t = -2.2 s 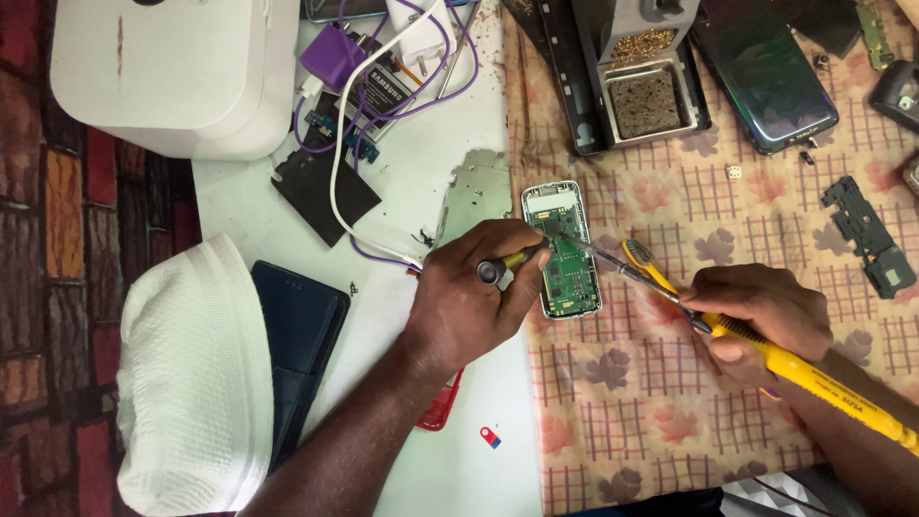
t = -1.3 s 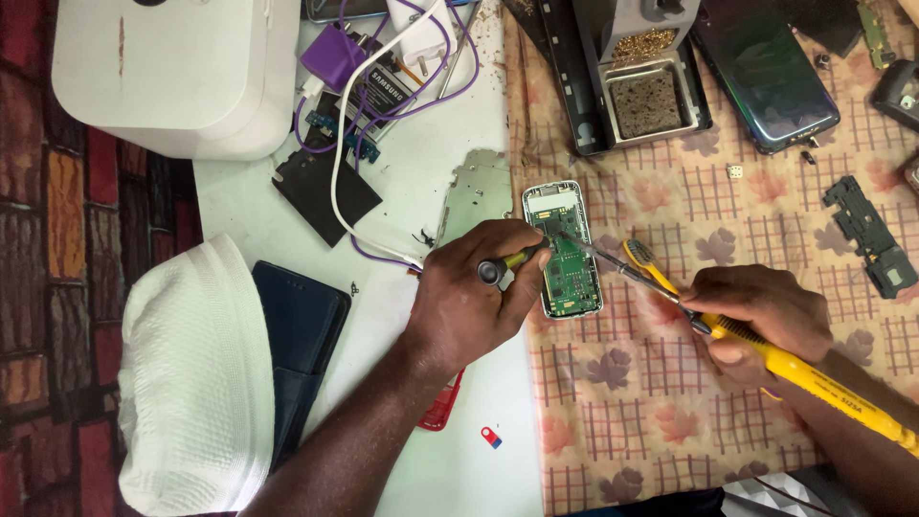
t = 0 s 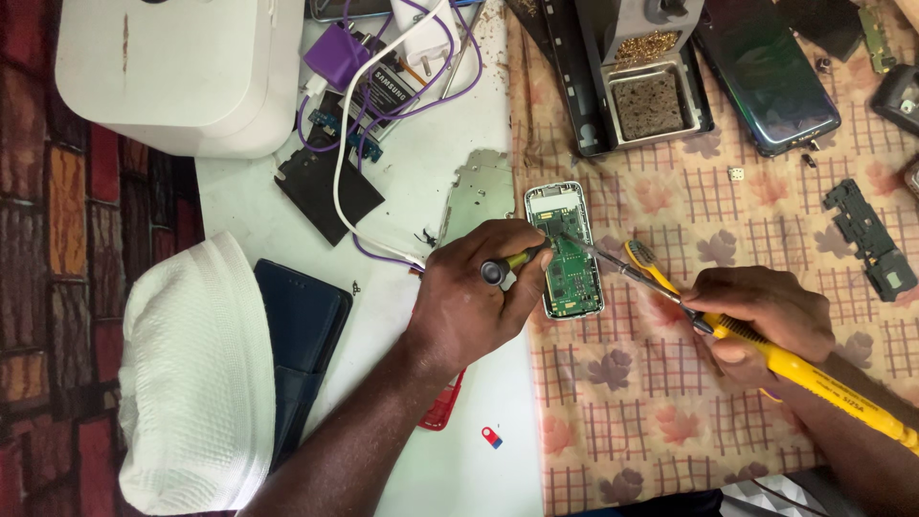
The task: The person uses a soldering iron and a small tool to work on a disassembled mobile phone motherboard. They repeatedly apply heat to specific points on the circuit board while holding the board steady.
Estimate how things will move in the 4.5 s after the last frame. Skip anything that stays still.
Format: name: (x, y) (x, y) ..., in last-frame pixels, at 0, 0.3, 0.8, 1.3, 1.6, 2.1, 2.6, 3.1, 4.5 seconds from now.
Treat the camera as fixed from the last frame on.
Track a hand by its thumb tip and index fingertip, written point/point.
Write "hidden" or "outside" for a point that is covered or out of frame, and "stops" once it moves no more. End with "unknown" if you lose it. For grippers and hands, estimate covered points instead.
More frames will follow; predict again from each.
right hand: (703, 336)/(692, 298) (696, 331)/(691, 294) (691, 320)/(693, 298) (699, 318)/(698, 297) (704, 330)/(691, 294) (710, 341)/(694, 298) (707, 343)/(695, 300) (708, 354)/(691, 301) (717, 359)/(695, 303)

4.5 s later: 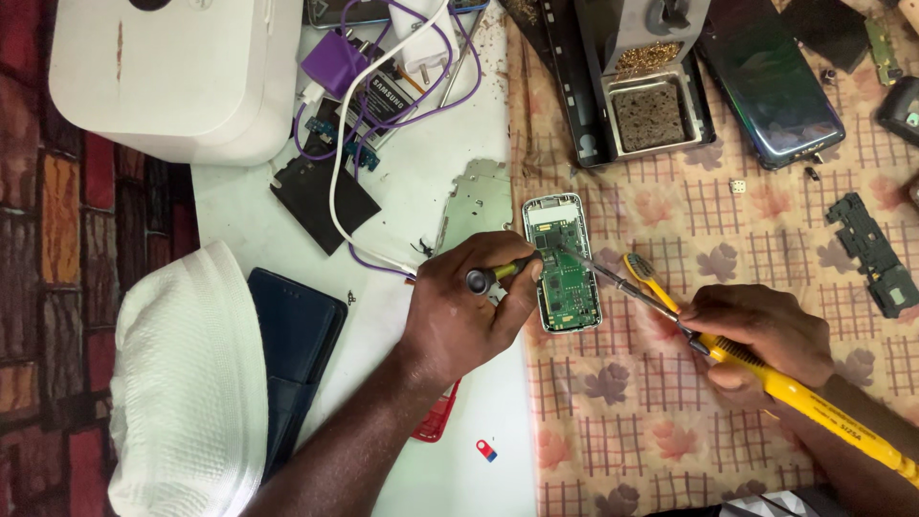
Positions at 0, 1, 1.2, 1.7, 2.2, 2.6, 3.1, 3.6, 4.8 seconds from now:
right hand: (711, 374)/(691, 316) (702, 373)/(683, 316) (702, 377)/(677, 317) (708, 378)/(682, 321) (714, 376)/(664, 325) (691, 371)/(676, 320) stops

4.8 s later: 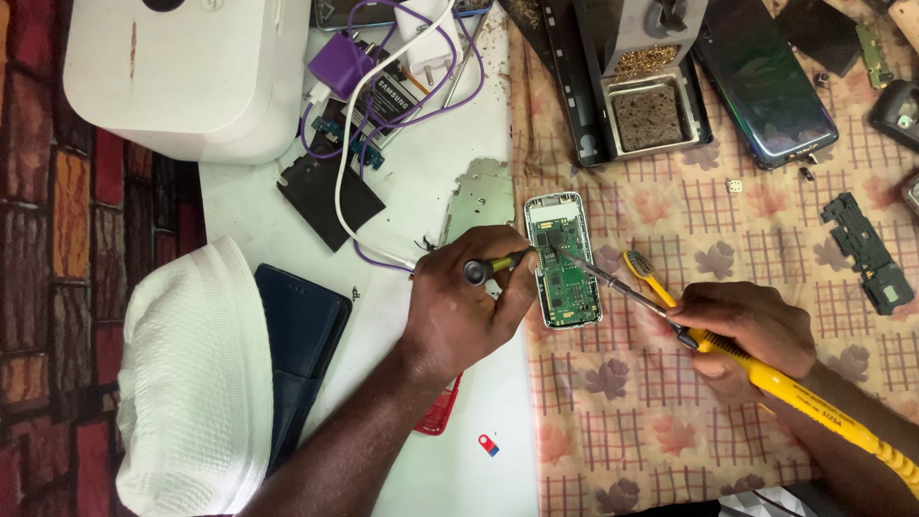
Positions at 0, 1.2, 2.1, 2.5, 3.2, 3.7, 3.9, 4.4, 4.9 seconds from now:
yellow soldering iron: (757, 373) (760, 376) (758, 375) (755, 373) (753, 372) (752, 370) (751, 371) (754, 375) (800, 364)
right hand: (696, 363)/(679, 309) (690, 367)/(676, 307) (694, 365)/(679, 310) (693, 366)/(671, 311) (689, 367)/(668, 314) (689, 365)/(673, 314) (689, 362)/(670, 310) (686, 362)/(677, 315) (741, 354)/(737, 316)

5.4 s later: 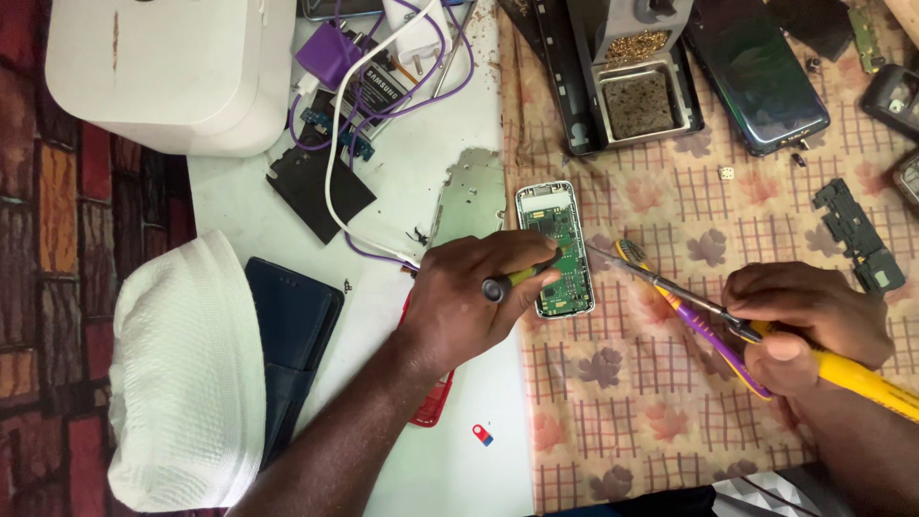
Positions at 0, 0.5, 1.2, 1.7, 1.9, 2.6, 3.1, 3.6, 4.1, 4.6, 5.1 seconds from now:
yellow soldering iron: (824, 365) (801, 364) (794, 361) (793, 361) (793, 361) (794, 359) (807, 362) (800, 360) (795, 360) stops
right hand: (766, 350)/(754, 309) (737, 339)/(726, 301) (738, 335)/(720, 297) (734, 332)/(720, 297) (735, 331)/(721, 298) (733, 321)/(722, 292) (747, 330)/(730, 291) (744, 335)/(722, 293) (733, 328)/(719, 295) (724, 337)/(710, 297) (723, 331)/(716, 293)

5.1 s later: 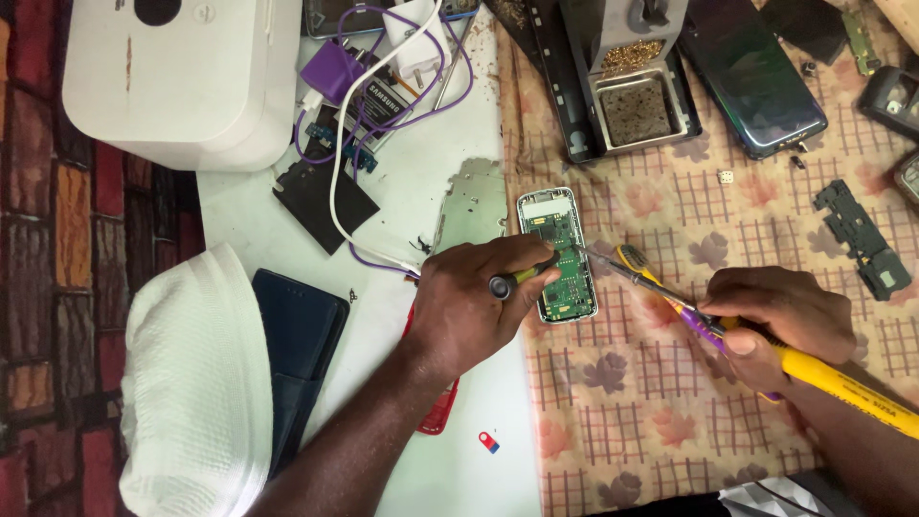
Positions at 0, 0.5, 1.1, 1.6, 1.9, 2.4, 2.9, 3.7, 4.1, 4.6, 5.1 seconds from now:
right hand: (721, 333)/(713, 296) (743, 337)/(725, 298) (742, 347)/(727, 299) (747, 338)/(729, 306) (732, 335)/(718, 289) (732, 335)/(720, 293) (740, 337)/(728, 305) (711, 335)/(704, 295) (716, 332)/(719, 303) (725, 336)/(709, 296) (714, 331)/(707, 298)

